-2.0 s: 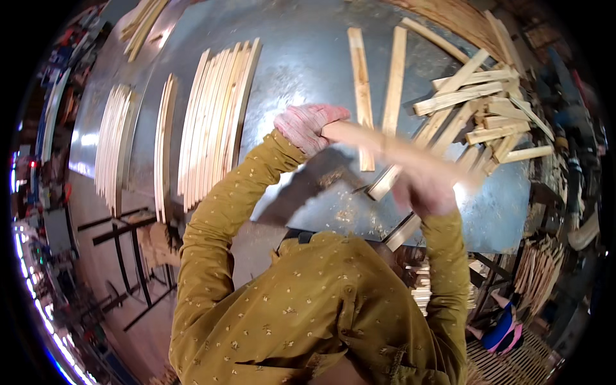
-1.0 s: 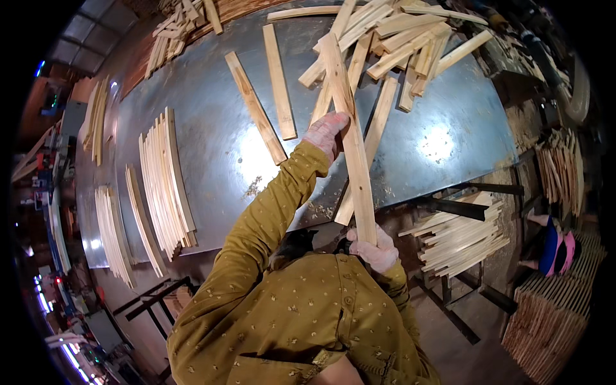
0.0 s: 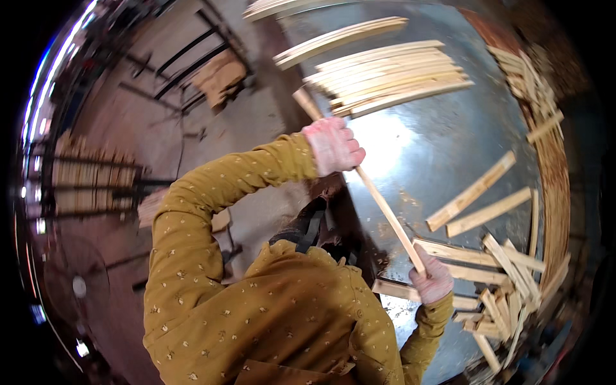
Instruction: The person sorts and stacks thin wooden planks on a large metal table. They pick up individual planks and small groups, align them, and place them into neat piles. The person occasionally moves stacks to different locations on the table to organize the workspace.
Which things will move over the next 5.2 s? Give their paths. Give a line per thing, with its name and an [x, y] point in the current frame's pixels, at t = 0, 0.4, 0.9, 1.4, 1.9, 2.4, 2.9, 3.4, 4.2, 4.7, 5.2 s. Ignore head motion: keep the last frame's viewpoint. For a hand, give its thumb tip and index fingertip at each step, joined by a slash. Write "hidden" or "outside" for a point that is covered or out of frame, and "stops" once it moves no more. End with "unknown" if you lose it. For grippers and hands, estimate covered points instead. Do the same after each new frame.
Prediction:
long pale wooden plank: [366, 181] [162, 217] [179, 231] hidden hidden hidden hidden hidden hidden hidden hidden
wooden plank with brown streak: [474, 192] [474, 192] [474, 192] [474, 192] [469, 186] [472, 187] [465, 169] [454, 154] [434, 101] [437, 97] [440, 98]
pale wooden plank: [491, 212] [491, 212] [491, 212] [491, 212] [491, 212] [483, 207] [463, 181] [451, 161] [438, 106] [440, 102] [443, 103]
pale wooden plank: [509, 263] [509, 263] [509, 263] [509, 263] [509, 263] [509, 263] [517, 275] [451, 168] [438, 112] [440, 110] [445, 109]
light wooden plank: hidden hidden hidden hidden hidden hidden hidden hidden [458, 151] [452, 142] [477, 146]
left hand: [350, 169]/[350, 162] [177, 231]/[173, 232] [183, 230]/[187, 233] [190, 204]/[192, 200] [392, 201]/[394, 190] [440, 195]/[432, 204] [415, 201]/[415, 197] [407, 185]/[410, 178] [383, 133]/[382, 106] [387, 134]/[408, 114] [466, 162]/[458, 159]
right hand: [415, 270]/[420, 245] [375, 200]/[382, 183] [256, 241]/[251, 229] [359, 199]/[379, 189] [437, 202]/[450, 208] [456, 206]/[465, 213] [490, 244]/[496, 270] [425, 190]/[425, 191] [419, 174]/[416, 170] [440, 173]/[424, 161] [417, 179]/[416, 170]

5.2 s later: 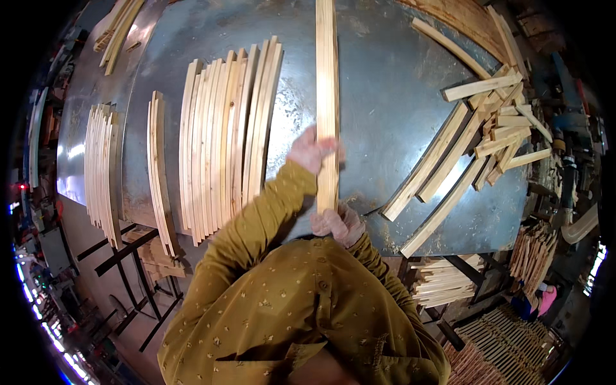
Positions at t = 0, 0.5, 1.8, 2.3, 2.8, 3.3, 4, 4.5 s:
light wooden plank: [327, 104] [355, 29] [185, 125] [163, 150] hidden hidden hidden hidden
narrow bundle of planks: [159, 173] [159, 173] [159, 173] [161, 155] [106, 179] [97, 173] [93, 188] [93, 188]
wide row of aligned planks: [223, 142] [223, 142] [223, 142] [223, 142] [224, 151] [238, 147] [227, 132] [176, 5]
long wooden plank: [426, 162] [426, 162] [443, 146] [320, 133] [278, 139] [294, 141] hidden hidden
left hand: [339, 140]/[330, 133] [323, 138]/[326, 126] [209, 190]/[198, 184] [178, 206]/[157, 198] [133, 224]/[114, 223] [108, 202]/[94, 201] [201, 97]/[193, 83] [120, 42]/[113, 23]
right hand: [329, 208]/[320, 198] [360, 73]/[349, 71] [418, 164]/[431, 162] [318, 176]/[321, 166] [276, 177]/[279, 166] [288, 166]/[301, 165] [250, 90]/[269, 76] outside

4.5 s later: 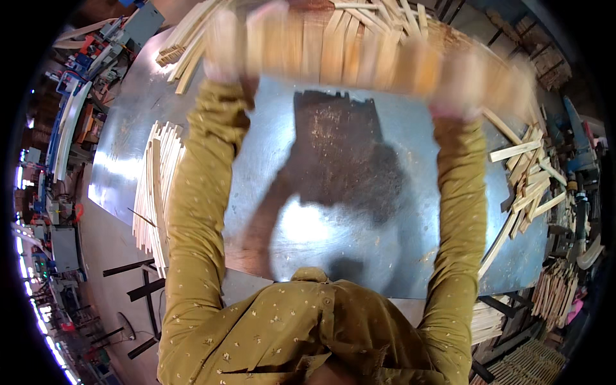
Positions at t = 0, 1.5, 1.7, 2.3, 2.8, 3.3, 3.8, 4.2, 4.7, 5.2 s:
wide row of aligned planks: [351, 56] [243, 195] [213, 191] [164, 180] [162, 175] stops
stack of pale planks: [162, 183] [179, 211] [162, 209] [129, 185] [126, 169] stops
left hand: [268, 59]/[265, 31] [187, 203]/[165, 200] [158, 200]/[142, 195] [139, 191]/[122, 181] [141, 202]/[137, 200] [188, 285]/[188, 289] [161, 205]/[136, 188] [149, 202]/[136, 190] [215, 211]/[201, 195] [358, 269]/[362, 247]
right hand: [451, 73]/[424, 57] [286, 211]/[307, 180] [256, 211]/[281, 178] [191, 203]/[213, 173] [208, 203]/[222, 183] [304, 235]/[308, 215] [326, 251]/[336, 234] [263, 238]/[269, 218] [270, 270]/[282, 253] [443, 292]/[457, 291]

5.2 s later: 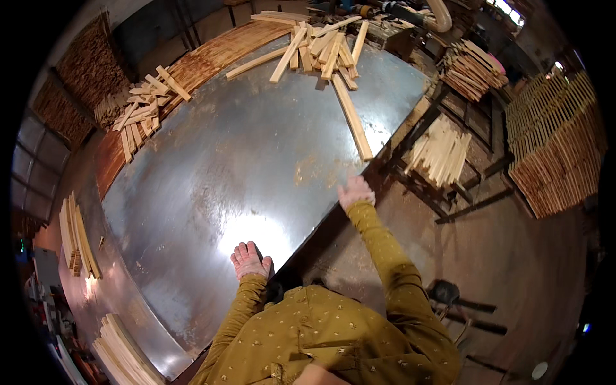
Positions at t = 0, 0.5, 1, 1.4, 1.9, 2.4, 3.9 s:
long wooden plank: [351, 116] [341, 137] [268, 44] [296, 59] hidden hidden hidden
pile of loose planks: [322, 53] [322, 53] [322, 53] [322, 56] [272, 136] [241, 149] [229, 157]
short pale wooden plank: [337, 25] [337, 25] [337, 25] [333, 20] [324, 27] [324, 27] hidden
left hand: [268, 260]/[251, 246] [333, 173]/[328, 172] [275, 53]/[268, 55] [303, 59]/[286, 59] [279, 183]/[259, 190] [240, 202]/[230, 206] [198, 263]/[196, 265]
right hand: [339, 190]/[350, 175] [372, 200]/[361, 191] [362, 55]/[371, 57] [344, 57]/[347, 51] [298, 119]/[287, 106] [254, 142]/[248, 130] [277, 156]/[284, 135]

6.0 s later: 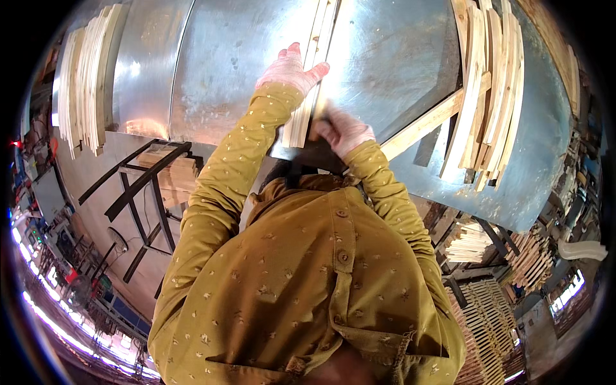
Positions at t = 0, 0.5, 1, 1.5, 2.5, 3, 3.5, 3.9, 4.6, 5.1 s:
pale wooden plank: [467, 96] [448, 70] [354, 49] [378, 39] [427, 58] [513, 221] [453, 269] [457, 257] hidden hidden
knotty wooden plank: [303, 67] [302, 53] [303, 51] [218, 52] [308, 37] [332, 12] hidden hidden [307, 53] [247, 58]
light wooden plank: hidden hidden [338, 46] [338, 46] [338, 46] [338, 46] hidden hidden [321, 40] [259, 57]
thin pale wooden plank: [327, 63] [389, 48] stops
left hand: [322, 69]/[287, 47] [318, 68]/[285, 48] [307, 63]/[286, 49] [227, 62]/[214, 58] [306, 87]/[281, 66] [333, 85]/[302, 51] [436, 117]/[432, 87] [460, 114]/[450, 88] [327, 74]/[304, 63] [264, 116]/[253, 97]
right hand: [331, 114]/[334, 108] [416, 110]/[436, 99] [341, 92]/[361, 70] [367, 92]/[386, 79] [388, 146]/[425, 130] [464, 227]/[471, 225] [443, 261]/[439, 262] [440, 256]/[439, 256] [342, 127]/[348, 102] outside

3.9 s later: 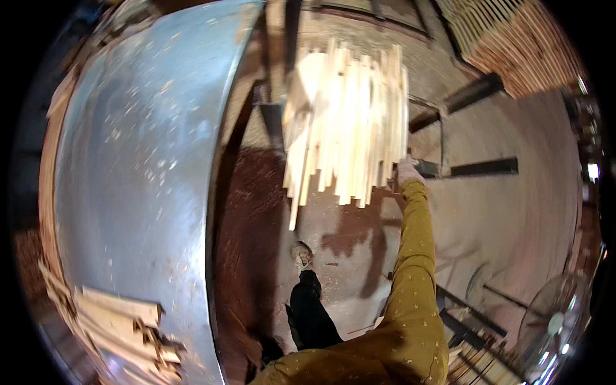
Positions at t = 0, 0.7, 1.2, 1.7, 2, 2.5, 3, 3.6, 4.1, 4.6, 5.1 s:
pale knotty plank: hidden hidden hidden hidden hidden [118, 349] outside [154, 380] [152, 382] outside outside
reddish knotty plank: hidden hidden hidden hidden hidden hidden [144, 360] [164, 363] [164, 370] [160, 374] [139, 360]
left hand: [157, 366]/[152, 368] outside outside outside outside outside outside outside outside outside outside
right hand: [401, 168]/[405, 163] outside outside outside outside/[169, 378] [144, 362]/[122, 345] outside outside/[180, 383] outside outside outside

